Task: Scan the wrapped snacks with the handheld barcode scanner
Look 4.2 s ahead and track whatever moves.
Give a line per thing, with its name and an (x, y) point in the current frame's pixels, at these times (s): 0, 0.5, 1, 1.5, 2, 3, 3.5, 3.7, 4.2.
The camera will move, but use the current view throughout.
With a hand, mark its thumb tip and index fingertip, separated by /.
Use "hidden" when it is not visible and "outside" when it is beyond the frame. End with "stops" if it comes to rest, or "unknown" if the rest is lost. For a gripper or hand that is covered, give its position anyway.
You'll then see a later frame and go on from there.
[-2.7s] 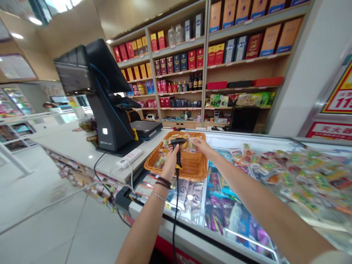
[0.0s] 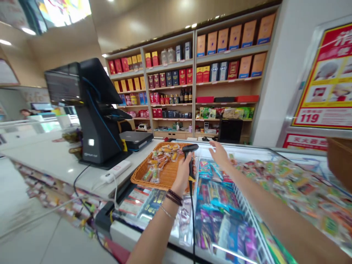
black handheld barcode scanner: (189, 154) (162, 157) (164, 159) (177, 160) (214, 164) (228, 169) (229, 170) (230, 170) (232, 171)
wrapped snack with green label: hidden hidden (179, 158) (194, 157) (224, 150) (237, 154) (238, 156) stops
left hand: (194, 149)/(193, 159) (164, 153)/(164, 163) (167, 153)/(166, 164) (183, 158)/(179, 166) (223, 166)/(213, 174) (237, 173)/(226, 180) (238, 174)/(226, 181) (238, 175)/(226, 181) (241, 176)/(228, 182)
right hand: (210, 149)/(206, 142) (172, 163)/(171, 157) (179, 165)/(177, 163) (192, 158)/(194, 151) (220, 151)/(222, 145) (233, 153)/(235, 148) (234, 153)/(236, 149) stops

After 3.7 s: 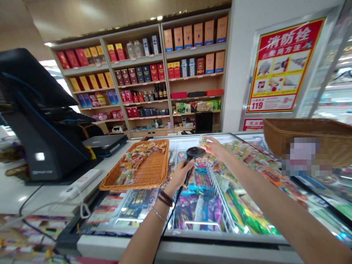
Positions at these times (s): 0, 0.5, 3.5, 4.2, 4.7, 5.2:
black handheld barcode scanner: (193, 157) (194, 157) (173, 163) (196, 153) (181, 147) (127, 160)
wrapped snack with green label: (204, 144) (205, 144) (187, 149) (212, 147) hidden hidden
left hand: (198, 159)/(192, 167) (199, 160)/(193, 168) (178, 166)/(174, 174) (201, 149)/(197, 159) (184, 142)/(184, 151) (130, 153)/(133, 165)
right hand: (201, 143)/(203, 138) (202, 142)/(203, 138) (181, 140)/(186, 144) (213, 141)/(213, 144) (198, 137)/(196, 132) (146, 168)/(143, 164)

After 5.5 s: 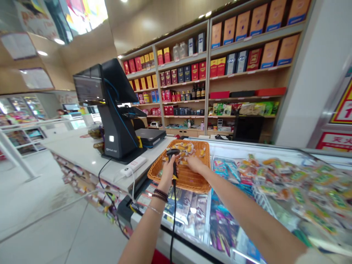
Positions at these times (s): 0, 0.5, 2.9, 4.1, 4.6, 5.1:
black handheld barcode scanner: (173, 157) (196, 157) (178, 156) (198, 157) (202, 158) (207, 156)
small clear-wrapped snack: (184, 158) (213, 155) hidden hidden hidden hidden
small clear-wrapped snack: hidden hidden (188, 154) (208, 156) (214, 156) (220, 154)
left hand: (177, 151)/(176, 163) (202, 155)/(197, 163) (183, 151)/(180, 161) (205, 159)/(198, 165) (209, 161)/(201, 166) (216, 158)/(207, 165)
right hand: (188, 163)/(185, 163) (207, 152)/(210, 152) (192, 157)/(187, 154) (202, 154)/(208, 153) (205, 154)/(205, 150) (216, 152)/(221, 151)

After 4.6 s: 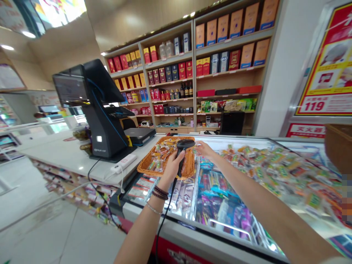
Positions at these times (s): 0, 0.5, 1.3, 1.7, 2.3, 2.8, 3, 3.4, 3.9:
black handheld barcode scanner: (183, 149) (187, 147) (214, 143) (164, 148) (164, 151) (173, 149) (180, 150) (181, 150) (183, 150)
small clear-wrapped snack: hidden hidden hidden hidden (175, 153) (187, 148) (194, 148) (195, 146) (197, 146)
left hand: (188, 150)/(184, 157) (193, 147)/(189, 155) (222, 141)/(218, 148) (167, 143)/(167, 154) (167, 146)/(167, 156) (176, 148)/(176, 156) (184, 150)/(181, 157) (186, 150)/(181, 158) (187, 151)/(183, 157)
right hand: (189, 147)/(190, 144) (199, 144)/(203, 143) (243, 136)/(242, 129) unknown

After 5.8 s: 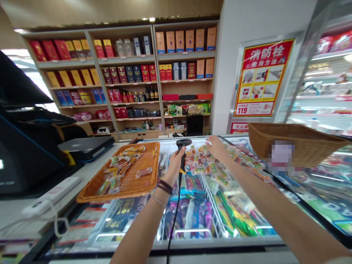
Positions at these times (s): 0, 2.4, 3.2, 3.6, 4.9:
black handheld barcode scanner: (183, 148) (152, 164) (151, 167) (152, 168) (187, 152)
clear-wrapped reddish snack: (144, 172) (168, 151) (170, 152) (171, 153) (213, 146)
left hand: (188, 144)/(186, 152) (154, 165)/(153, 173) (153, 169)/(153, 175) (153, 170)/(154, 177) (193, 149)/(190, 159)
right hand: (206, 143)/(203, 142) (166, 147)/(167, 148) (166, 145)/(168, 147) (167, 147)/(170, 148) (215, 146)/(214, 141)

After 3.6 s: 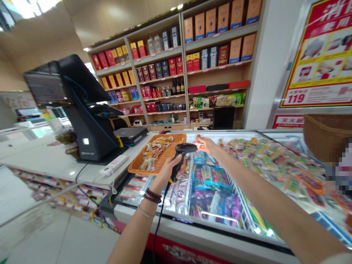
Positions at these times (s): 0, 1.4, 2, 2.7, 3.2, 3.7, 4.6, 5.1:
black handheld barcode scanner: (183, 153) (217, 142) (174, 142) (160, 145) (171, 140) (202, 152) (204, 155) (206, 156)
clear-wrapped reddish snack: (200, 142) (247, 139) hidden hidden hidden hidden hidden hidden
wrapped snack with yellow-green label: hidden (181, 140) (177, 138) (174, 136) (185, 139) (216, 142) (221, 142) (223, 143)
left hand: (184, 154)/(183, 161) (224, 139)/(219, 150) (179, 137)/(177, 146) (161, 140)/(162, 150) (174, 140)/(174, 146) (205, 154)/(201, 161) (206, 158)/(202, 166) (207, 160)/(204, 166)
right hand: (194, 138)/(197, 139) (249, 139)/(249, 135) (198, 137)/(196, 129) (177, 142)/(178, 143) (191, 135)/(192, 139) (220, 137)/(217, 140) (224, 138)/(221, 141) (226, 138)/(223, 141)

